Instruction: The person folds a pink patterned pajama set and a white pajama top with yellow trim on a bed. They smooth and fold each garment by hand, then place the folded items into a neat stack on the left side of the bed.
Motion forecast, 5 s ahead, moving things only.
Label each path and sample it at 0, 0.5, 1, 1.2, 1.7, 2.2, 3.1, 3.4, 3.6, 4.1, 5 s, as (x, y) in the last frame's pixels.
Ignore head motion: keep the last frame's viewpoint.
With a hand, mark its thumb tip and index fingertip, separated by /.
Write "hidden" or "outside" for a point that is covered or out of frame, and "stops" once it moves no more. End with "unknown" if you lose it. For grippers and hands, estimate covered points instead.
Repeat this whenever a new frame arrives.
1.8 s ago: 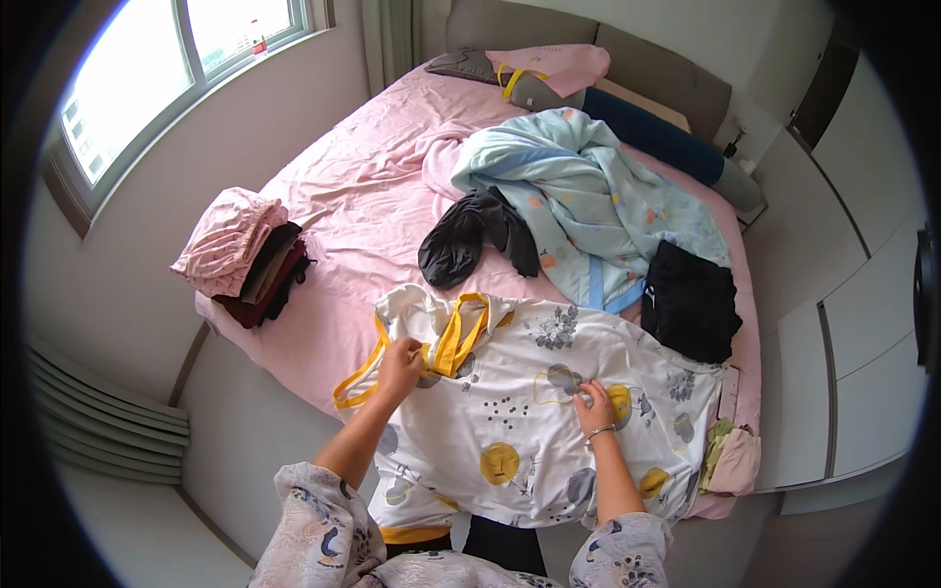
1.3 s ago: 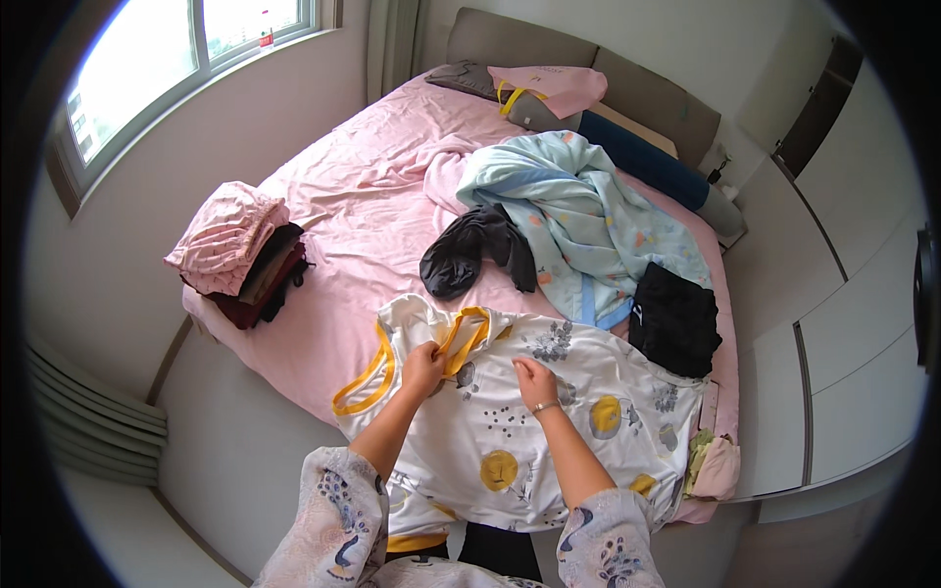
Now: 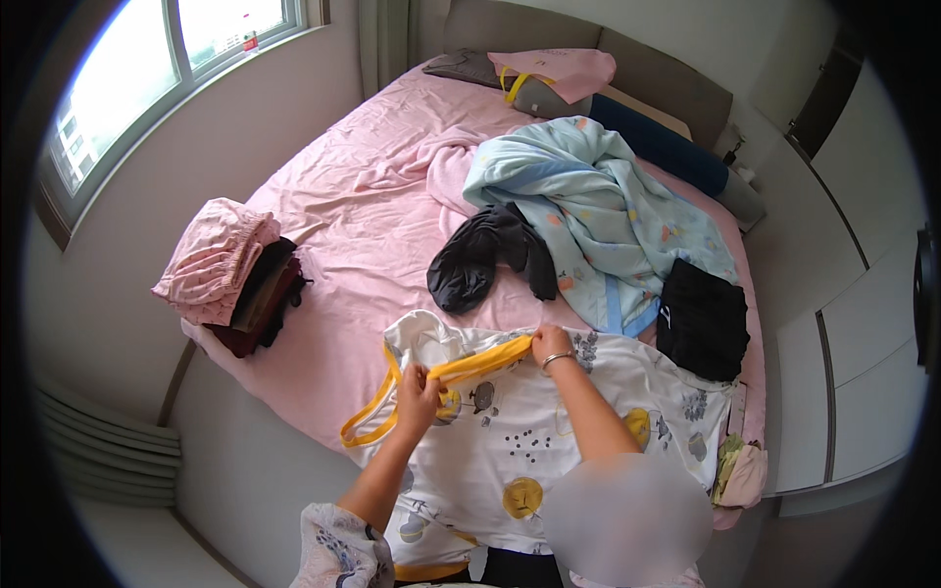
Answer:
left hand: (435, 375)/(431, 375) (461, 225)/(466, 210) (424, 328)/(438, 310) (422, 349)/(427, 333) (438, 306)/(441, 300) (407, 301)/(411, 287) (377, 523)/(380, 515) (373, 538)/(375, 526) (365, 535)/(367, 527) (368, 541)/(372, 534) (378, 562)/(363, 531)
right hand: (537, 333)/(537, 333) (579, 264)/(573, 261) (545, 367)/(540, 363) (525, 401)/(523, 396) (550, 351)/(550, 347) (525, 370)/(528, 344) (457, 568)/(457, 558) (464, 571)/(470, 567) (459, 575)/(471, 570) (476, 516)/(481, 515) (461, 559)/(464, 554)

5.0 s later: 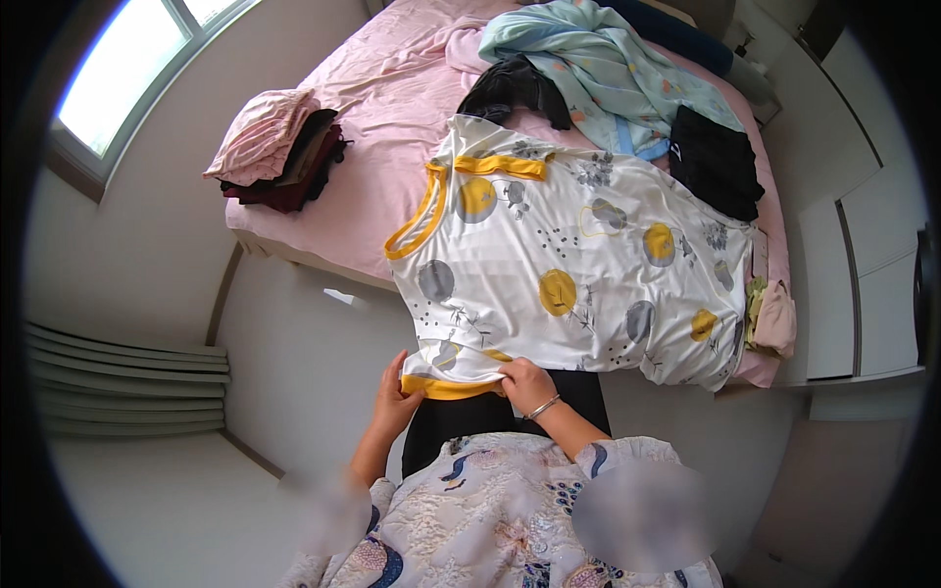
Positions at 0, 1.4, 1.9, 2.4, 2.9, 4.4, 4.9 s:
white patterned pajama top with yellow trim: (565, 254) (562, 256) (562, 249) (568, 254) (582, 259) (587, 229) (591, 207)
left hand: (421, 392)/(406, 355) (402, 394)/(400, 380) (408, 299)/(409, 300) (410, 311)/(404, 308) (427, 319)/(427, 306) (435, 235)/(434, 231) (461, 128)/(461, 128)
right hand: (502, 376)/(506, 372) (527, 403)/(516, 391) (533, 342)/(527, 338) (532, 317)/(536, 303) (616, 333)/(621, 323) (746, 308)/(736, 298) (744, 241)/(739, 239)

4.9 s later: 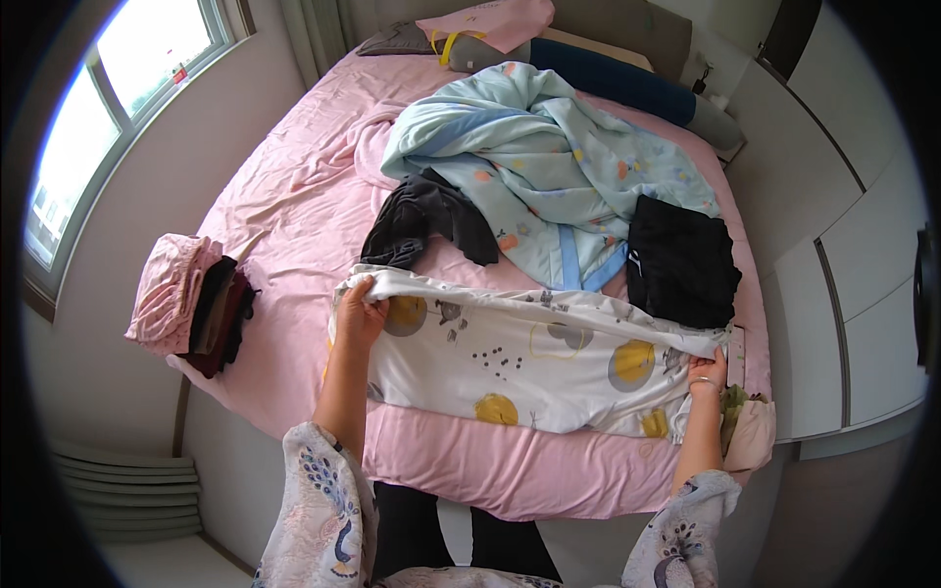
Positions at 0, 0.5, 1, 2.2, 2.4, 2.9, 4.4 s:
white patterned pajama top with yellow trim: (529, 357) (528, 354) (524, 351) (503, 397) (512, 403) (518, 416) (515, 407)
left hand: (367, 278)/(369, 276) (439, 352)/(429, 321) (359, 381)/(337, 375) (419, 439)/(395, 415) (506, 473)/(519, 447) (491, 479)/(503, 462) (580, 467)/(585, 462)
right hand: (719, 345)/(712, 343) (593, 392)/(603, 368) (562, 424)/(563, 398) (652, 445)/(671, 424) (679, 431)/(684, 422) (703, 474)/(700, 463) (682, 386)/(684, 392)

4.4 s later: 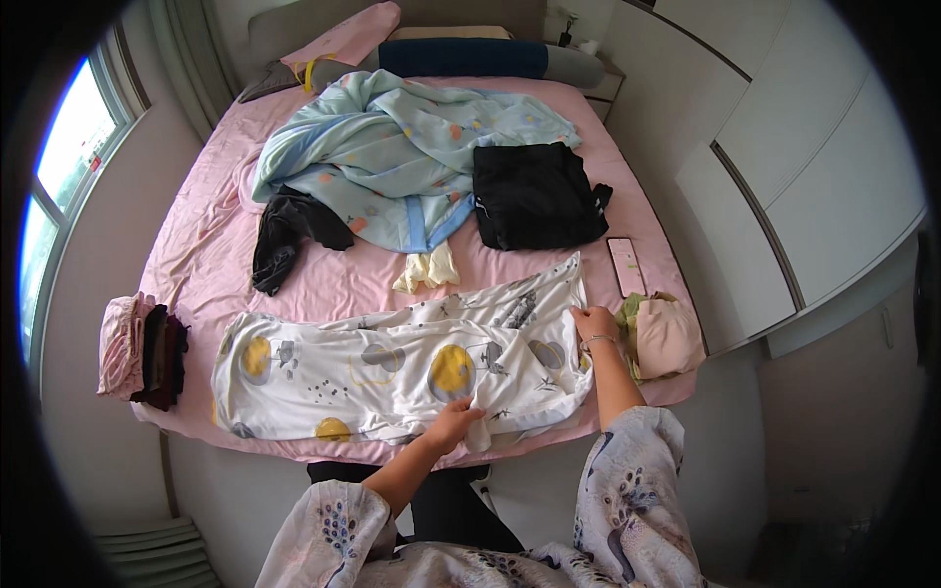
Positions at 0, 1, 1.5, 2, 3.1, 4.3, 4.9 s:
white patterned pajama top with yellow trim: (409, 367) (418, 370) (413, 369) (421, 363) (411, 375) (348, 377) (335, 378)
left hand: (483, 410)/(490, 405) (455, 348)/(454, 327) (446, 340)/(444, 336) (442, 336)/(436, 308) (444, 445)/(446, 414) (419, 386)/(395, 365) (337, 369)/(355, 372)
right hand: (577, 311)/(585, 318) (581, 343)/(600, 349) (592, 314)/(597, 307) (584, 300)/(603, 280) (610, 373)/(610, 369) (454, 366)/(449, 356) (471, 376)/(475, 363)

